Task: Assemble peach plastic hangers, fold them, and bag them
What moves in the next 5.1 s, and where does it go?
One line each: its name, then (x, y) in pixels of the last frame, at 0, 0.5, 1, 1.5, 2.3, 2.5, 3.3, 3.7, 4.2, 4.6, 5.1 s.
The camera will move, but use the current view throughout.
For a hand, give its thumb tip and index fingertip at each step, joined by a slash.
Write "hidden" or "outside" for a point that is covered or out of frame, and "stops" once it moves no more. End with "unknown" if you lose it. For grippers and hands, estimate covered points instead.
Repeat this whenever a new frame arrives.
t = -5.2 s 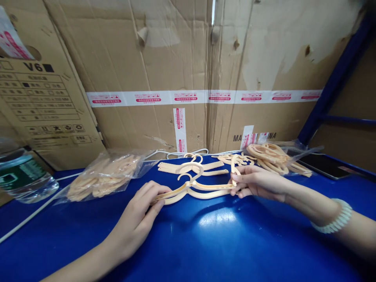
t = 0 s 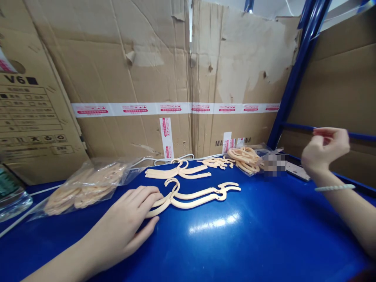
peach hanger end clip: (226, 192) hidden hidden hidden hidden hidden hidden hidden hidden (220, 184) (221, 184)
left hand: (155, 215)/(165, 202) (160, 259)/(171, 208) (159, 250)/(169, 204) (151, 246)/(160, 201) (152, 238)/(161, 198) (152, 237)/(162, 199) (151, 233)/(161, 199) (151, 233)/(161, 199) (151, 231)/(161, 199) (146, 229)/(162, 214) (150, 227)/(163, 215)
right hand: (316, 139)/(309, 132) (212, 206)/(203, 207) (216, 204)/(203, 201) (214, 204)/(200, 192) (215, 204)/(199, 190) (215, 204)/(199, 190) (216, 203)/(199, 189) (216, 202)/(199, 190) (215, 201)/(199, 190) (222, 174)/(216, 174) (222, 177)/(217, 178)

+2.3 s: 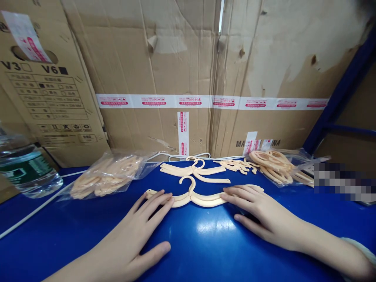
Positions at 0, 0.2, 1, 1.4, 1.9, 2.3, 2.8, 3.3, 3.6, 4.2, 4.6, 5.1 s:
peach plastic hanger: (194, 172) (194, 172) (194, 172) (194, 172) (194, 172) (194, 172) (194, 172) (194, 172) (194, 172) (193, 172) (203, 156) (195, 196)
left hand: (164, 242)/(176, 200) (164, 241)/(176, 201) (163, 236)/(175, 201) (163, 236)/(175, 201) (163, 233)/(176, 201) (158, 232)/(176, 219) (162, 231)/(176, 219) (163, 229)/(176, 210) (163, 230)/(176, 208) (162, 242)/(180, 223) (160, 238)/(178, 220) (160, 223)/(169, 200)
right hand: (237, 215)/(218, 196) (237, 215)/(218, 196) (238, 214)/(218, 195) (238, 213)/(218, 195) (237, 212)/(218, 195) (247, 181)/(239, 180) (248, 185)/(240, 185) (244, 190)/(235, 187) (237, 178)/(232, 179) (224, 181)/(222, 182) (233, 174)/(239, 176) (235, 206)/(243, 208)

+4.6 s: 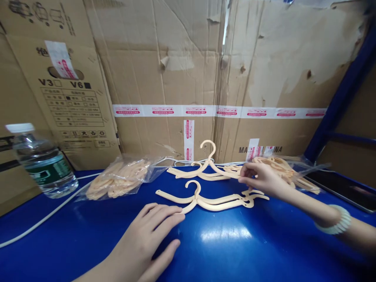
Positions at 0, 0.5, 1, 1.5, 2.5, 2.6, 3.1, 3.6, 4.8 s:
peach plastic hanger: (209, 161) (203, 198) (197, 198) (196, 198) (195, 196) (195, 196) (194, 196) (194, 195) (198, 194)
peach hanger end clip: hidden hidden hidden (249, 174) (247, 173) (245, 175) (253, 164) (253, 177) (250, 184)
left hand: (171, 235)/(188, 219) (171, 222)/(179, 201) (174, 222)/(184, 214) (174, 224)/(181, 212) (175, 218)/(184, 212) (175, 217)/(184, 211) (175, 219)/(182, 212) (174, 219)/(182, 211) (174, 223)/(180, 212)
right hand: (236, 179)/(242, 181) (240, 209)/(247, 211) (255, 175)/(251, 176) (254, 180)/(246, 179) (254, 173)/(254, 174) (253, 172)/(258, 181) (250, 177)/(249, 180) (244, 187)/(246, 190) (238, 199)/(246, 199)

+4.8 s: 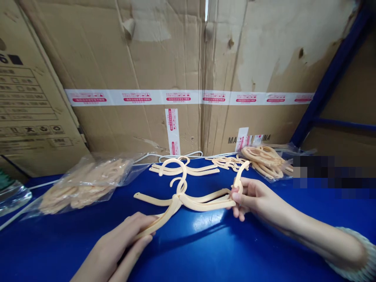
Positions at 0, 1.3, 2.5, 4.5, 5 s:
peach plastic hanger: (178, 199) (178, 212) (181, 204) stops
peach hanger end clip: (239, 180) (239, 205) (237, 198) (240, 199) (240, 199)
right hand: (226, 200)/(234, 196) (238, 200)/(241, 202) (228, 203)/(216, 191) unknown

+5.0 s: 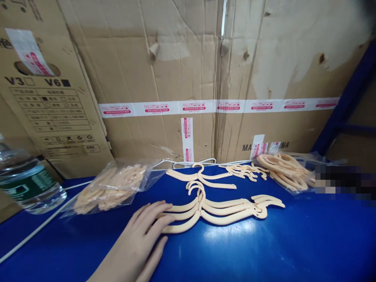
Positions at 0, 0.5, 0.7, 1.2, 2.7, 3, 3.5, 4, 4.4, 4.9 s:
left hand: (162, 236)/(177, 220) (163, 235)/(179, 217) (164, 236)/(182, 218) (174, 256)/(188, 223) (172, 250)/(182, 218) (169, 251)/(181, 219) (169, 249)/(182, 219) (170, 247)/(187, 228) (166, 248)/(186, 233) (166, 248)/(185, 235)

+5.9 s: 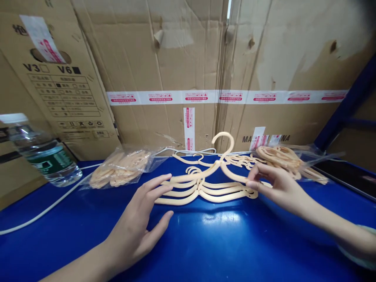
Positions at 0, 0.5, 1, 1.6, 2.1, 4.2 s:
peach plastic hanger: (220, 162) (197, 190) (199, 193) (196, 190) stops
peach hanger end clip: hidden hidden (252, 163) (258, 160) (252, 168) (259, 196)
left hand: (166, 207)/(174, 189) (175, 214)/(187, 205) (176, 215)/(187, 206) (172, 214)/(181, 202) (172, 214)/(180, 202) unknown
right hand: (245, 179)/(251, 184) (252, 171)/(252, 174) (254, 170)/(250, 171) (261, 161)/(264, 165) (248, 184)/(250, 188) (261, 192)/(262, 191)

